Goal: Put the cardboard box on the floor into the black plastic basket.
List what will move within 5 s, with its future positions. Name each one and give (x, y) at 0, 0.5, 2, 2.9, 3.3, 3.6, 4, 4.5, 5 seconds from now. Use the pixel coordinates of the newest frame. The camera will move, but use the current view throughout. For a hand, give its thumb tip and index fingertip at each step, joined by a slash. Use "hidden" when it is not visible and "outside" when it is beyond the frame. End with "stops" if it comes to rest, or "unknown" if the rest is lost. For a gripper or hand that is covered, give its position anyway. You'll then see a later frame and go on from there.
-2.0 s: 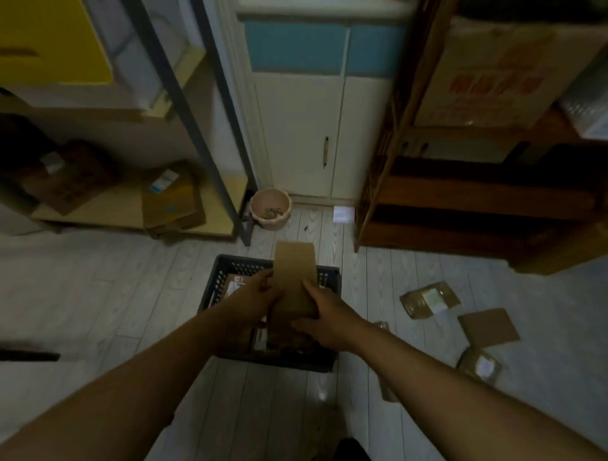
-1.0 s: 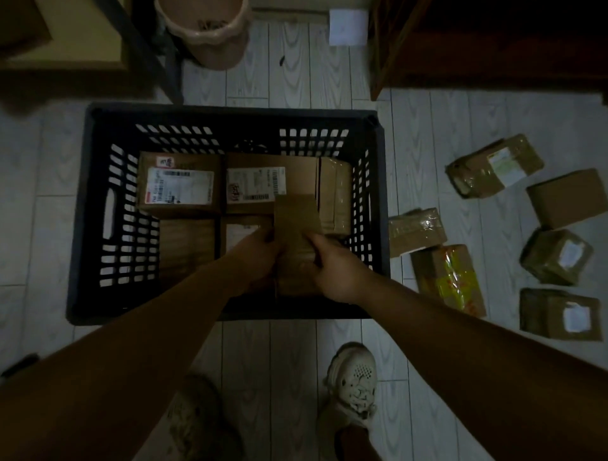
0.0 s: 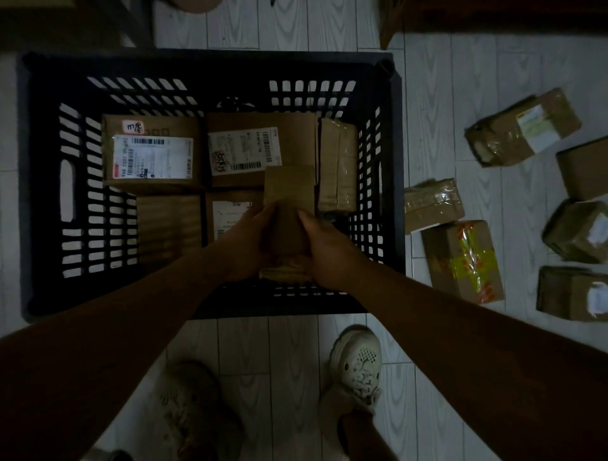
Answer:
narrow plain cardboard box: (288, 219) (290, 209) (303, 215) stops
left hand: (281, 260)/(274, 193) (281, 248)/(277, 198) (266, 265)/(230, 203) unknown
right hand: (287, 256)/(294, 204) (296, 241)/(295, 198) (357, 268)/(369, 207) unknown

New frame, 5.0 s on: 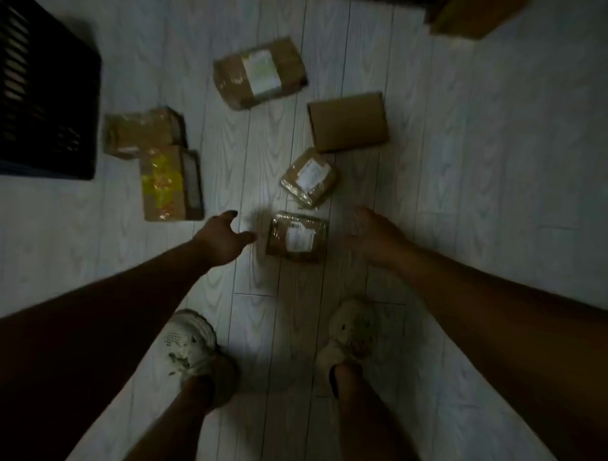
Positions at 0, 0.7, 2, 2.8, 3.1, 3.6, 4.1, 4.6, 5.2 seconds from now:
taped cardboard box with white label: (297, 238) (284, 230) hidden hidden hidden outside outside outside outside
left hand: (258, 233)/(233, 210) (272, 231)/(262, 216) unknown
right hand: (344, 235)/(357, 209) (293, 239)/(315, 212) unknown

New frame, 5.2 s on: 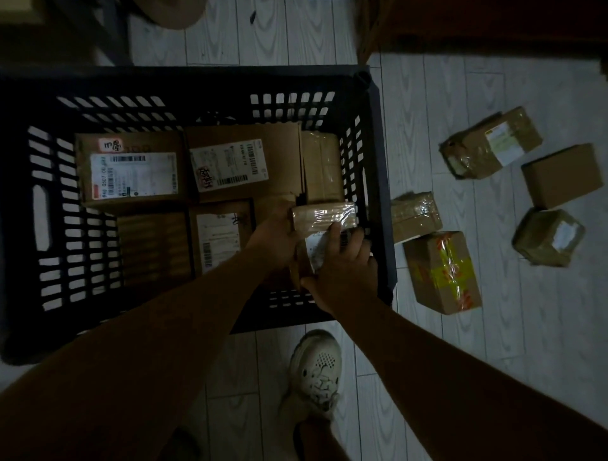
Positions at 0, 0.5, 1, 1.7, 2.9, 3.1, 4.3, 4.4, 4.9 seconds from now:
small tape-wrapped box with white label: (549, 237) (549, 237) (549, 237) (549, 237) (549, 237) (549, 237) (553, 238) (572, 232) outside
left hand: (298, 234)/(296, 205) (283, 241)/(269, 204) unknown
right hand: (297, 273)/(337, 217) (316, 290)/(341, 222) unknown

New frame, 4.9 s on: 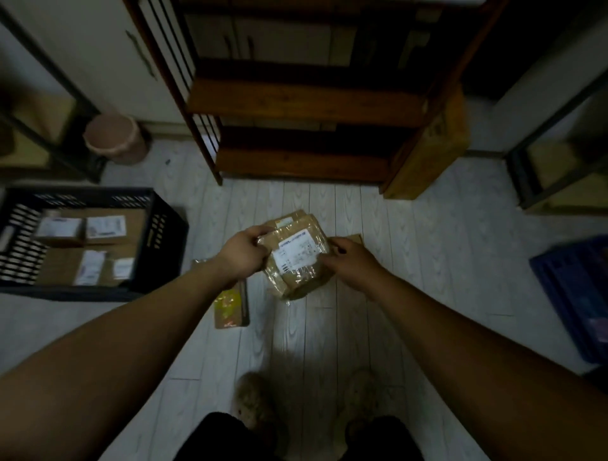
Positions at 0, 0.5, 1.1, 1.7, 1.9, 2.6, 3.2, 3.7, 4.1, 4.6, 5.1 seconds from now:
small tape-wrapped box with white label: (295, 257) (170, 138) hidden outside outside outside (10, 237) (50, 258) (48, 261) (50, 255) (45, 254)
left hand: (268, 248)/(276, 234) (67, 152)/(82, 111) unknown
right hand: (316, 254)/(320, 237) (188, 96)/(220, 97) unknown

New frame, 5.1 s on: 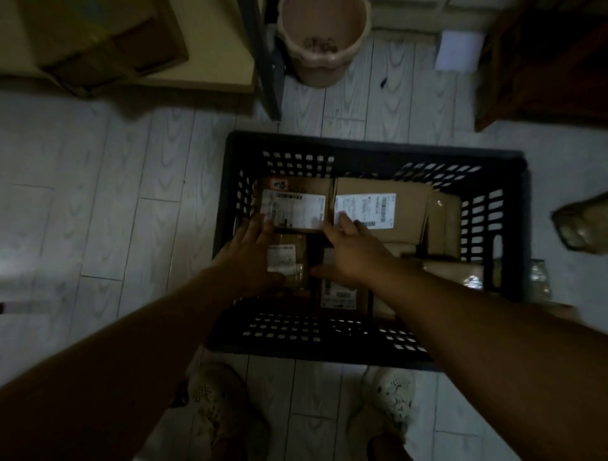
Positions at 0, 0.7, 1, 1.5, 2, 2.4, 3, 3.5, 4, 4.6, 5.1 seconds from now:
cardboard box with yellow and red tape: (558, 311) (558, 311) (558, 311) (558, 311) (558, 311) (558, 311) (558, 311) (539, 334) outside outside outside

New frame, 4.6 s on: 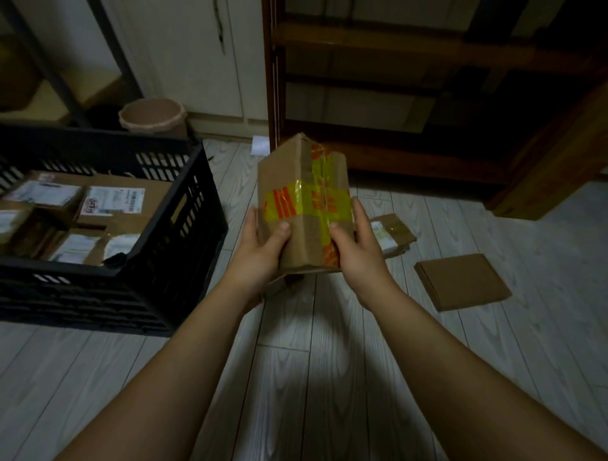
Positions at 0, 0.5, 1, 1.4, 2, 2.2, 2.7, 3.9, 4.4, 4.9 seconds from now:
cardboard box with yellow and red tape: (304, 206) (296, 200) (182, 82) hidden outside outside outside (24, 227) (10, 225) (10, 225)
left hand: (286, 220)/(258, 201) (279, 226)/(273, 203) (96, 92)/(124, 78) unknown
right hand: (330, 217)/(346, 190) (322, 217)/(320, 195) (216, 92)/(217, 95) unknown

